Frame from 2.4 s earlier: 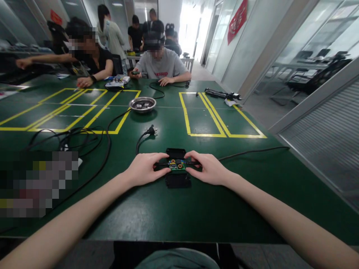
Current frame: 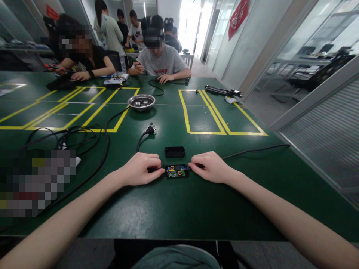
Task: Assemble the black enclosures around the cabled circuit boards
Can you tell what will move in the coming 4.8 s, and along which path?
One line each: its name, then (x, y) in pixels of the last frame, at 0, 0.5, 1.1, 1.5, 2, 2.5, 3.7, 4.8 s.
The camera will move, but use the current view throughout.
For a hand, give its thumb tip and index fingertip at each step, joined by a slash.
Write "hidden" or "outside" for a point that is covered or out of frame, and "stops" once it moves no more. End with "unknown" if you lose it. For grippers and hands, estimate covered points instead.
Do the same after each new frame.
black enclosure cover half: (174, 152) (174, 152) (174, 152) (174, 152) (175, 155) (176, 159) (176, 160) (177, 163)
left hand: (163, 171)/(155, 176) (165, 171)/(160, 175) (166, 168)/(161, 172) (164, 159)/(162, 161) (166, 160)/(165, 159) (167, 165)/(163, 158) (168, 166)/(166, 160) (169, 170)/(170, 163)
right hand: (189, 164)/(198, 172) (187, 166)/(191, 171) (187, 164)/(185, 166) (186, 158)/(187, 155) (184, 157)/(184, 154) (183, 160)/(180, 154) (185, 157)/(183, 156) (187, 166)/(184, 161)

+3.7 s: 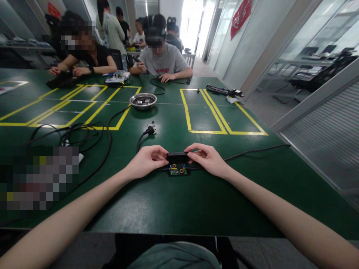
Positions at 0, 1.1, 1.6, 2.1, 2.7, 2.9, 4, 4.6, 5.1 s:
black enclosure cover half: (178, 158) (178, 161) (179, 167) (180, 168) (180, 167) (180, 166) (180, 166) (176, 163) (177, 164)
left hand: (169, 164)/(168, 158) (170, 168)/(172, 161) (170, 180)/(173, 165) (169, 180)/(171, 169) (173, 173)/(174, 165) (172, 170)/(171, 166) (180, 174)/(177, 164) (180, 171)/(177, 166) (177, 172)/(173, 164)
right hand: (186, 156)/(184, 154) (188, 164)/(185, 159) (190, 175)/(183, 166) (189, 175)/(182, 168) (185, 172)/(175, 164) (184, 170)/(175, 163) (180, 174)/(181, 165) (185, 165)/(176, 161) (178, 173)/(177, 163)

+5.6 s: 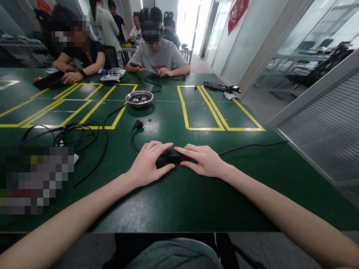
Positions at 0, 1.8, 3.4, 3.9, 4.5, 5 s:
green circuit board with black power cord: (175, 157) hidden (240, 126) (186, 162) (180, 164) (179, 165)
black enclosure base half: (175, 161) hidden (232, 127) (183, 170) (171, 184) (171, 184)
black enclosure cover half: (175, 155) hidden (246, 125) (180, 153) (173, 154) (172, 150)
left hand: (172, 163)/(173, 147) (167, 162)/(173, 145) (167, 165)/(174, 155) (169, 169)/(173, 156) (169, 182)/(174, 161) (169, 189)/(172, 157)

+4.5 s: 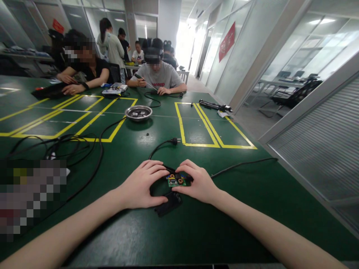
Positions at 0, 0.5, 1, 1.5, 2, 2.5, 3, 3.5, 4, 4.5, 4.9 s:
green circuit board with black power cord: (177, 181) (175, 182) (172, 180) (170, 179) (171, 180) (172, 178) (172, 177) (173, 177) (172, 175) (172, 176) (170, 173)
black enclosure base half: (168, 204) (168, 204) (166, 205) (172, 188) stops
left hand: (165, 201)/(171, 177) (164, 210)/(169, 173) (169, 202)/(171, 170) (174, 186)/(166, 172) (164, 190)/(169, 172) (167, 183)/(169, 170) (166, 181)/(170, 167) (163, 174)/(162, 176) (163, 173)/(163, 175) (163, 173)/(163, 176) (160, 173)/(158, 174)
right hand: (171, 189)/(175, 175) (178, 186)/(177, 181) (172, 184)/(171, 177) (172, 186)/(172, 181) (172, 186)/(172, 180) (173, 180)/(172, 176) (176, 182)/(173, 172) (175, 185)/(172, 171) (175, 180)/(172, 170) (176, 179)/(173, 169) (185, 169)/(186, 175)

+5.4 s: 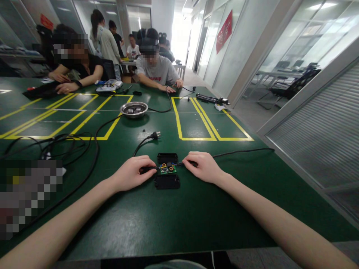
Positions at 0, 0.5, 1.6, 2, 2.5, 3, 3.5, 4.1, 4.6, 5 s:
green circuit board with black power cord: (168, 169) (167, 168) (171, 174) stops
black enclosure cover half: (167, 158) (167, 158) (167, 158) (167, 158) (167, 158) (167, 158) (169, 162) (171, 162) stops
left hand: (155, 170)/(156, 172) (154, 169)/(156, 170) (156, 175)/(159, 175) (159, 175)/(158, 180) (158, 175)/(157, 181) (154, 165)/(157, 166) (159, 162)/(160, 163) (162, 163)/(162, 163) stops
right hand: (183, 161)/(185, 168) (184, 161)/(187, 169) (180, 167)/(187, 175) (178, 166)/(184, 173) (176, 165)/(181, 171) (180, 158)/(181, 161) (181, 160)/(181, 163) (181, 161)/(176, 156) (179, 161)/(177, 160) (179, 161)/(177, 159)

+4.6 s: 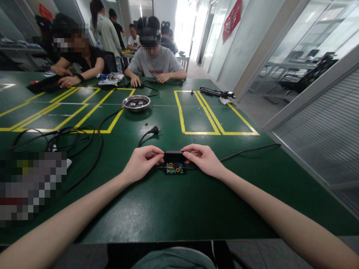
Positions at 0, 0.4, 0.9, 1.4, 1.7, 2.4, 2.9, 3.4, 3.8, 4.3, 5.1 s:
black enclosure cover half: (174, 156) (174, 156) (175, 157) (175, 158) (176, 163) (175, 165) (174, 168) (174, 172) (174, 171) stops
left hand: (165, 155)/(164, 156) (164, 156)/(163, 157) (164, 158)/(167, 152) (163, 160)/(166, 158) (167, 176)/(170, 161) (167, 176)/(170, 163) (168, 176)/(169, 167) (171, 182)/(171, 171) (175, 179)/(171, 172) stops
right hand: (182, 155)/(180, 153) (182, 155)/(179, 153) (182, 156)/(179, 154) (182, 159)/(180, 158) (184, 169)/(183, 164) (183, 174)/(179, 166) (184, 177)/(171, 167) (179, 177)/(174, 173) (176, 180)/(176, 172) (177, 175)/(172, 167) (176, 177)/(179, 170)

